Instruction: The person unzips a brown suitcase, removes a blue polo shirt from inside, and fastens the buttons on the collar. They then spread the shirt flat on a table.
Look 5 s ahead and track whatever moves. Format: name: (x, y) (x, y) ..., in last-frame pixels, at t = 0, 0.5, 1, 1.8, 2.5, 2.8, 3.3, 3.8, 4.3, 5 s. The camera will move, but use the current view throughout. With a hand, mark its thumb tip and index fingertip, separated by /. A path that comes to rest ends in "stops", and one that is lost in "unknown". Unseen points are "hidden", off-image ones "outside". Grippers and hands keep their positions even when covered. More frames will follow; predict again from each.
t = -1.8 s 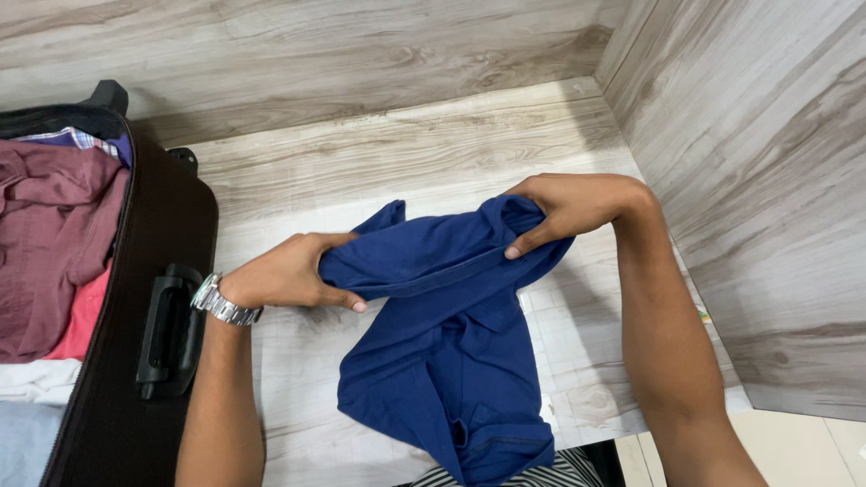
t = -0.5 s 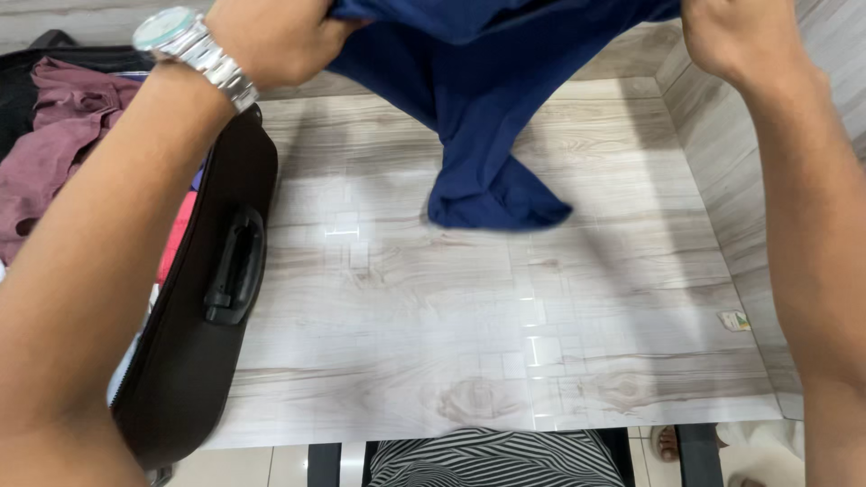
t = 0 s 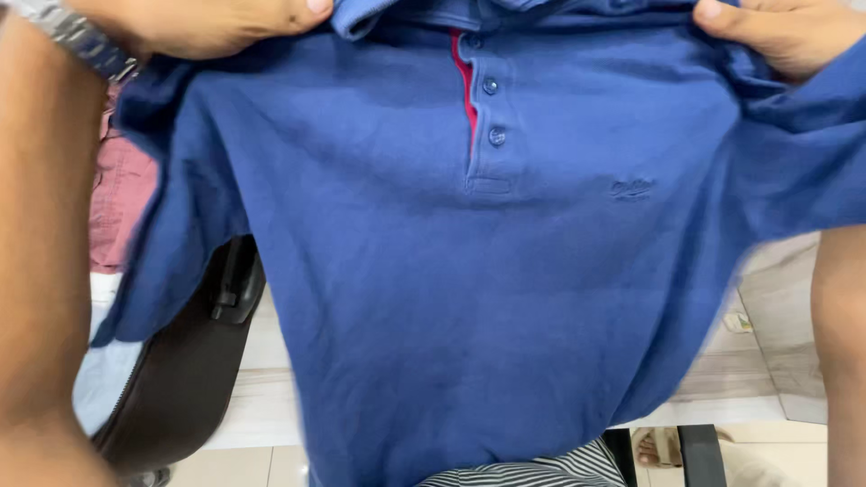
blue polo shirt: (480, 257) (484, 258) (478, 251) (472, 233) stops
left hand: (303, 8)/(306, 29) (437, 93)/(424, 81) (447, 122)/(427, 93) (452, 126)/(447, 103) (444, 125)/(456, 105) (439, 128)/(460, 103) (456, 115)/(450, 97) (452, 116)/(445, 112) (456, 113)/(451, 109) (453, 115)/(450, 119)
right hand: (702, 12)/(687, 36) (540, 94)/(545, 88) (497, 125)/(519, 94) (449, 126)/(473, 115) (465, 123)/(464, 97) (454, 121)/(470, 101) (465, 106)/(467, 105) (458, 107)/(467, 110) (465, 103)/(467, 107) (466, 112)/(465, 103)

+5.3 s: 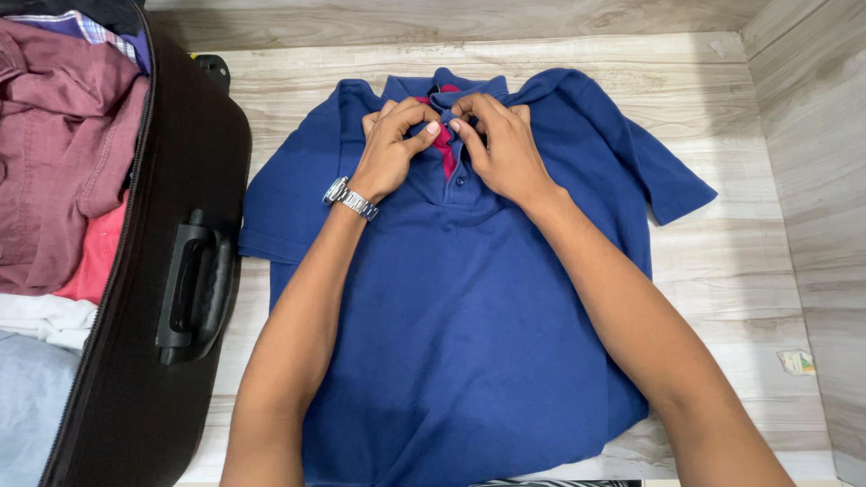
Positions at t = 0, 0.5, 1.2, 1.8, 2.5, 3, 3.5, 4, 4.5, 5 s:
blue polo shirt: (460, 271) (458, 262) (464, 258) (466, 256) (465, 259) (464, 260) (465, 266) (474, 260) (468, 256) (466, 260)
left hand: (439, 128)/(438, 131) (426, 109)/(422, 103) (450, 131)/(439, 118) (440, 122)/(436, 111) (451, 134)/(443, 129) (449, 126)/(445, 123) (435, 123)/(439, 103) (457, 160)/(455, 131) (433, 157)/(462, 142) (459, 157)/(460, 136)
right hand: (454, 126)/(455, 115) (480, 92)/(486, 91) (457, 107)/(471, 100) (458, 124)/(460, 116) (468, 116)/(474, 117) (474, 112)/(482, 122) (470, 111)/(477, 114) (454, 140)/(479, 137) (460, 151)/(479, 144) (472, 150)/(478, 143)

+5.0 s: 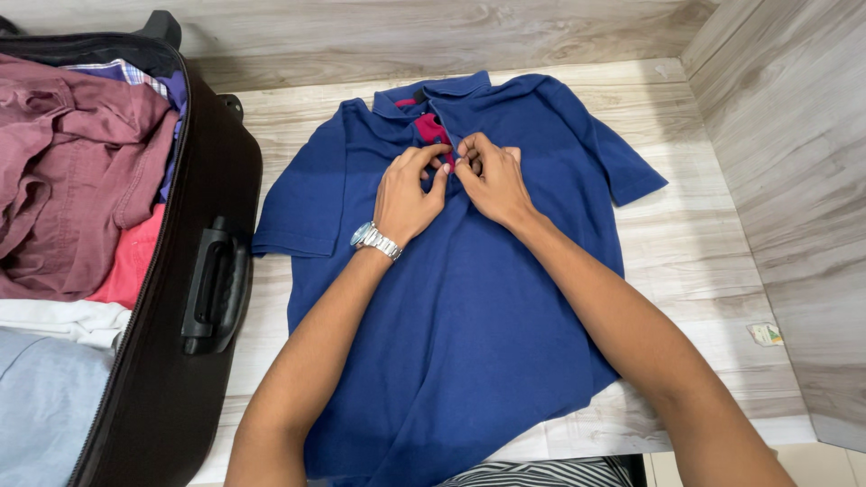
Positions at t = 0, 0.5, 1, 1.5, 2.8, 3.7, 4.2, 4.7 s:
blue polo shirt: (457, 264) (458, 266) (455, 266) (454, 262) (454, 261) (521, 271) (495, 263) (497, 246)
left hand: (446, 169)/(446, 151) (444, 164)/(432, 165) (444, 163)/(432, 165) (441, 166)/(438, 162) (427, 162)/(404, 115) (454, 219)/(417, 175) (398, 198)/(373, 151) (397, 202)/(374, 156)
right hand: (457, 164)/(462, 158) (447, 163)/(457, 159) (451, 154)/(460, 158) (451, 156)/(451, 160) (452, 298)/(463, 228) (532, 216)/(545, 176) (562, 199)/(579, 176) (664, 85)/(692, 67)

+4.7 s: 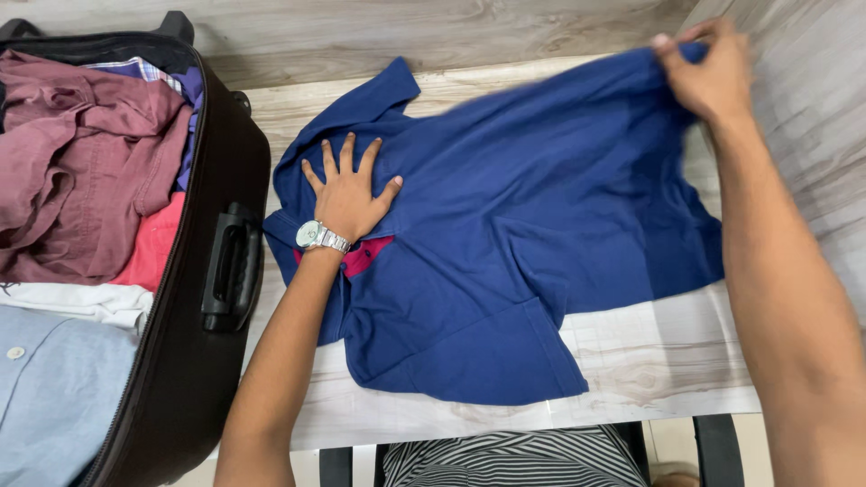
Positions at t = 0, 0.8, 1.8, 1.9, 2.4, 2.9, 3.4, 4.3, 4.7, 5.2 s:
blue polo shirt: (494, 223) (507, 214) (507, 216) (507, 214) (510, 210) (508, 239) (504, 236) (492, 232) (495, 222) (486, 154)
left hand: (398, 183)/(375, 140) (418, 143)/(394, 102) (423, 141)/(395, 100) (392, 129)/(361, 101) (473, 158)/(440, 111) (384, 214)/(358, 174) (452, 328)/(441, 261) (458, 389)/(453, 304) (417, 360)/(402, 270) (399, 211)/(388, 154)
right hand: (649, 62)/(676, 45) (511, 174)/(535, 127) (480, 155)/(489, 113) (516, 133)/(525, 94) (507, 144)/(528, 101) (606, 203)/(624, 160) (557, 284)/(565, 227) (520, 352)/(517, 278) (559, 347)/(562, 252) (563, 208)/(574, 144)

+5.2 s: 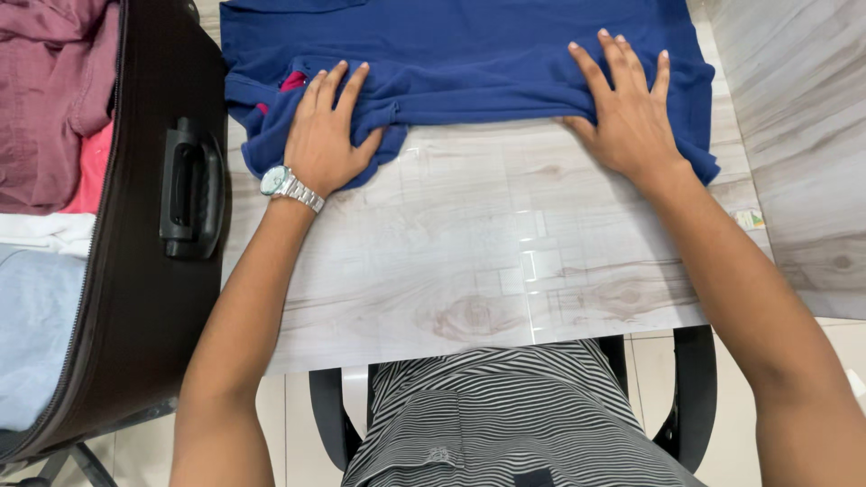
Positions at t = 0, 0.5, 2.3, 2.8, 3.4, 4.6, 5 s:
blue polo shirt: (474, 61) (462, 53) (435, 109) (483, 169) (490, 143) (482, 142) (476, 137)
left hand: (380, 133)/(363, 64) (360, 129)/(358, 101) (83, 78)/outside outside outside (333, 18)/outside (424, 6)/outside
right hand: (558, 125)/(573, 46) (608, 113)/(610, 68) outside outside outside outside outside

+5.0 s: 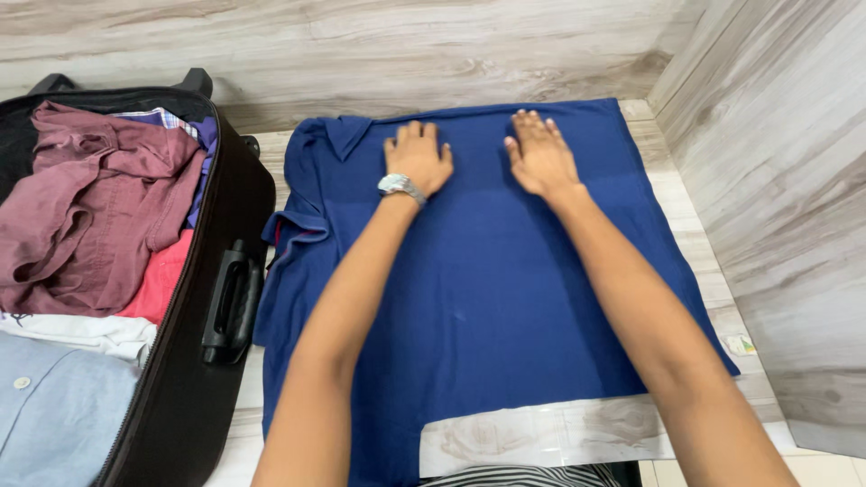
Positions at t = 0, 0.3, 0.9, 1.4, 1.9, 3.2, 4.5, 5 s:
blue polo shirt: (487, 257) (486, 264) (486, 264) (486, 264) (486, 264) (506, 285) (510, 281) (512, 278)
left hand: (444, 149)/(429, 129) (450, 156)/(436, 124) (427, 169)/(400, 139) (398, 200)/(380, 169) (457, 285)/(444, 239) (341, 239)/(305, 214) (339, 143)/(338, 133) (357, 160)/(339, 136)
right hand: (514, 140)/(525, 114) (506, 147)/(515, 116) (547, 156)/(571, 125) (583, 190)/(598, 157) (524, 268)/(529, 223) (531, 248)/(539, 209) (546, 196)/(555, 163) (546, 196)/(556, 164)

